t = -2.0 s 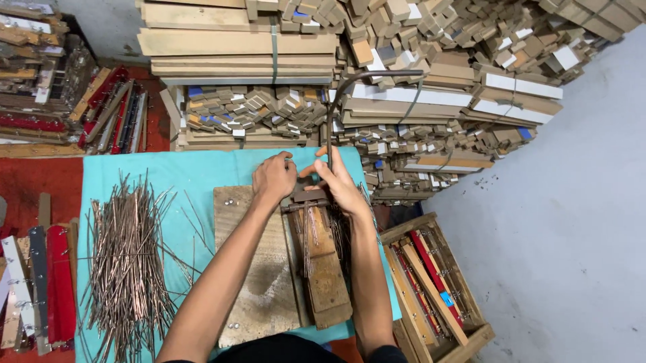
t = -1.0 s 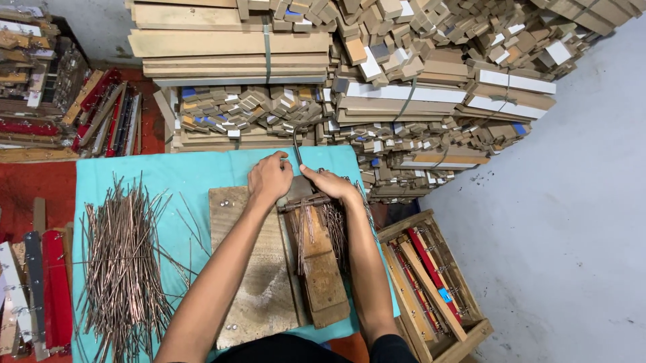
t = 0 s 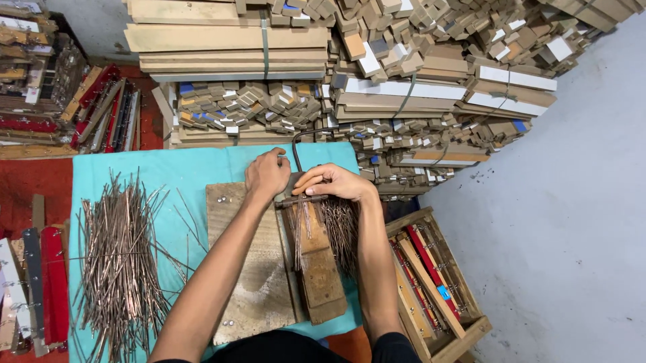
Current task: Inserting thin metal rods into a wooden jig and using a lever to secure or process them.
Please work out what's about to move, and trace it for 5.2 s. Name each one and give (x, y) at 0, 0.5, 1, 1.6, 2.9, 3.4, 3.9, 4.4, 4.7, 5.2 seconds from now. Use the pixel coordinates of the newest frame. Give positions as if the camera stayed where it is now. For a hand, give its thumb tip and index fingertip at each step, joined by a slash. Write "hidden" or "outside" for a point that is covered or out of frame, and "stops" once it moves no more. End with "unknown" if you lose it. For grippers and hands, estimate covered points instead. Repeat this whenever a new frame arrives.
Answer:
small bunch of bent copper rods: (301, 228) (298, 214) (344, 159) (350, 205) hidden hidden hidden hidden hidden hidden
small bunch of thin copper rods: hidden hidden hidden hidden hidden hidden hidden hidden (125, 198) (148, 186)
left hand: (283, 159)/(284, 156) (283, 159)/(284, 155) (284, 159)/(285, 156) (285, 159)/(285, 156) (120, 215)/(97, 191) (121, 216)/(100, 190) (132, 203)/(114, 186) (123, 206)/(115, 178) (116, 196)/(113, 172) (135, 181)/(125, 164)
right hand: (305, 195)/(292, 186) (297, 182)/(298, 174) (373, 139)/(383, 140) (352, 192)/(354, 182) (263, 266)/(269, 233) (267, 258)/(273, 230) (267, 260)/(271, 231) (265, 262)/(272, 233) stops

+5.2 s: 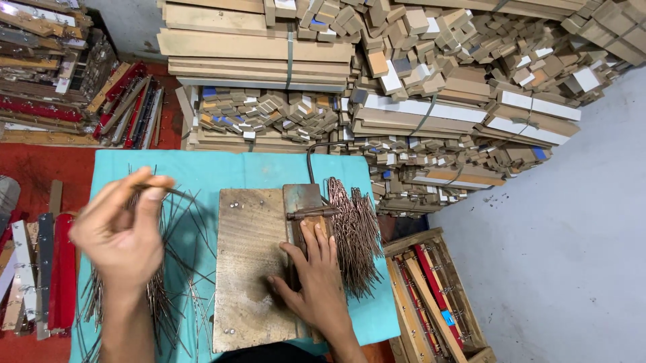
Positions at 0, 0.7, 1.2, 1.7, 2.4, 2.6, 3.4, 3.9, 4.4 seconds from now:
small bunch of thin copper rods: (168, 191) (250, 214) (253, 192) (252, 172) (258, 167) (262, 169) (290, 158) (304, 179) (314, 203)
left hand: (156, 185)/(148, 168) (254, 201)/(255, 176) (249, 190)/(254, 170) (249, 181)/(250, 157) (253, 180)/(257, 165) (254, 174)/(257, 158) (291, 159)/(288, 139) (307, 179)/(305, 161) (316, 206)/(320, 187)
right hand: (271, 276)/(281, 247) (269, 276)/(280, 247) (270, 275)/(280, 248) (270, 277)/(279, 248) (270, 276)/(279, 248) (270, 277)/(278, 248) (307, 257)/(306, 258) (328, 260)/(322, 261) (367, 272)/(349, 272)

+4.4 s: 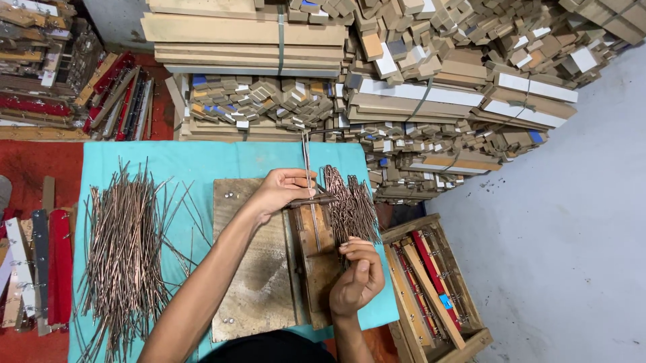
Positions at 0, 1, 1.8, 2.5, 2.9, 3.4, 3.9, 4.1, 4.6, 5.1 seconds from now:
bent metal lever handle: (304, 148) (309, 151) (311, 125) (315, 119) (344, 124) (393, 219) (378, 274) (377, 274) (380, 272) (373, 281)
small bunch of thin copper rods: (311, 192) (312, 192) (313, 193) (316, 241) stops
left hand: (314, 196)/(317, 177) (316, 199)/(311, 177) (318, 199)/(315, 173) (301, 174)/(296, 177) (307, 169)/(300, 178) (307, 167)/(300, 178) (306, 167)/(298, 180) (307, 165)/(297, 173) stops
right hand: (367, 261)/(348, 261) (304, 153)/(314, 171) (297, 152)/(310, 165) (311, 154)/(309, 157) (332, 122)/(333, 127) (359, 189)/(363, 186) (353, 252)/(363, 245) (359, 251)/(368, 245) (358, 249)/(369, 246) (354, 266)/(363, 258)

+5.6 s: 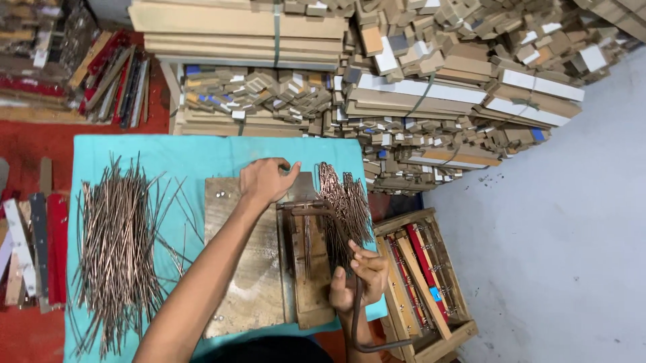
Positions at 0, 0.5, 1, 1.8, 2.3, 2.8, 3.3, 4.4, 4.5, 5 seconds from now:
bent metal lever handle: (358, 286) (355, 292) (357, 294) (370, 275) (352, 157) (335, 119) (310, 134) (307, 152) stops
small bunch of thin copper rods: (307, 243) (307, 243) (307, 243) (307, 243) (307, 243) (307, 243) (307, 243) (308, 239) (308, 238) (307, 222)
left hand: (300, 163)/(289, 167) (298, 166)/(288, 168) (299, 165)/(287, 169) (299, 167)/(290, 168) (299, 167)/(290, 168) (299, 166)/(291, 167) (298, 166)/(291, 170) (315, 286)/(295, 197) (314, 282)/(292, 196) (312, 258)/(286, 191)
right hand: (343, 268)/(351, 264) (340, 276)/(349, 271) (344, 273)/(351, 267) (355, 237)/(359, 240) (349, 163)/(337, 164) (332, 155)/(323, 157) (318, 159)/(319, 167) (314, 190)/(302, 184) (317, 192)/(304, 185) (309, 187)/(303, 176)

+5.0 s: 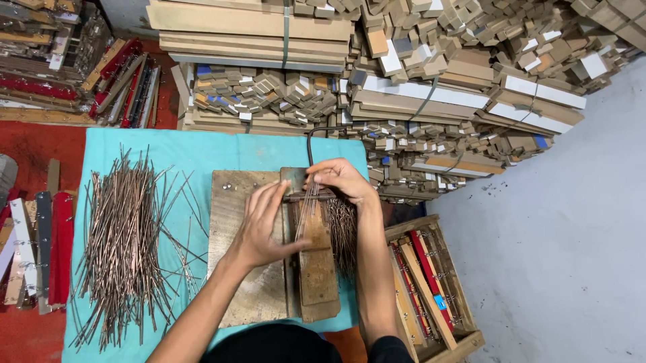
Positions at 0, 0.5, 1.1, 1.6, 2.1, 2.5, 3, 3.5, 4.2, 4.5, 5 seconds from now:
small bunch of thin copper rods: (307, 214) (381, 169) (364, 212) (366, 215) (357, 209) hidden hidden hidden hidden hidden hidden
left hand: (312, 249)/(287, 182) (269, 204)/(251, 169) (268, 205)/(261, 177) (265, 204)/(259, 178) (263, 203)/(262, 183) (197, 195)/(192, 183) (132, 209)/(110, 178) (134, 207)/(112, 179) (134, 204)/(109, 177) (130, 204)/(115, 176) (145, 196)/(131, 180)
right hand: (310, 180)/(304, 170) (400, 155)/(404, 149) (367, 191)/(366, 184) (374, 192)/(373, 187) (367, 199)/(364, 191) (289, 228)/(300, 201) stops

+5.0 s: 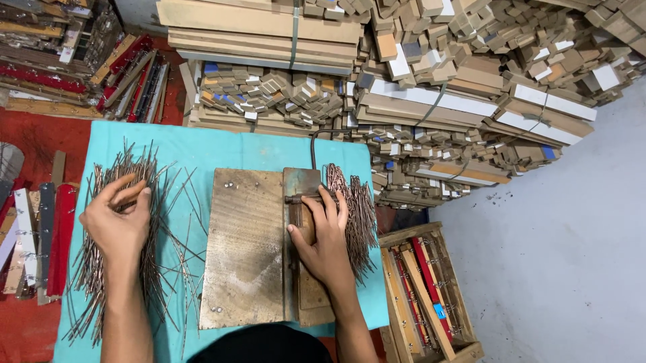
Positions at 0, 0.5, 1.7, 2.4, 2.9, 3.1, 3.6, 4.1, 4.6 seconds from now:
bent metal lever handle: (312, 146) (312, 146) (312, 146) (312, 146) (312, 146) (312, 146) (318, 127) stops
few thin copper rods: (141, 190) (149, 193) (274, 137) (309, 185) stops
left hand: (146, 190)/(133, 173) (140, 186)/(128, 167) (260, 110)/(250, 94) (312, 160)/(311, 143) (311, 164)/(308, 148) (312, 163)/(310, 145) (315, 166)/(314, 147) (308, 150)/(315, 142) (304, 162)/(306, 147)
right hand: (291, 227)/(301, 201) (291, 227)/(301, 202) (342, 221)/(347, 193) (345, 222)/(347, 194) (351, 205)/(350, 189) (332, 166)/(334, 171) (324, 143)/(327, 153) (312, 152)/(321, 166) (307, 148)/(319, 164)

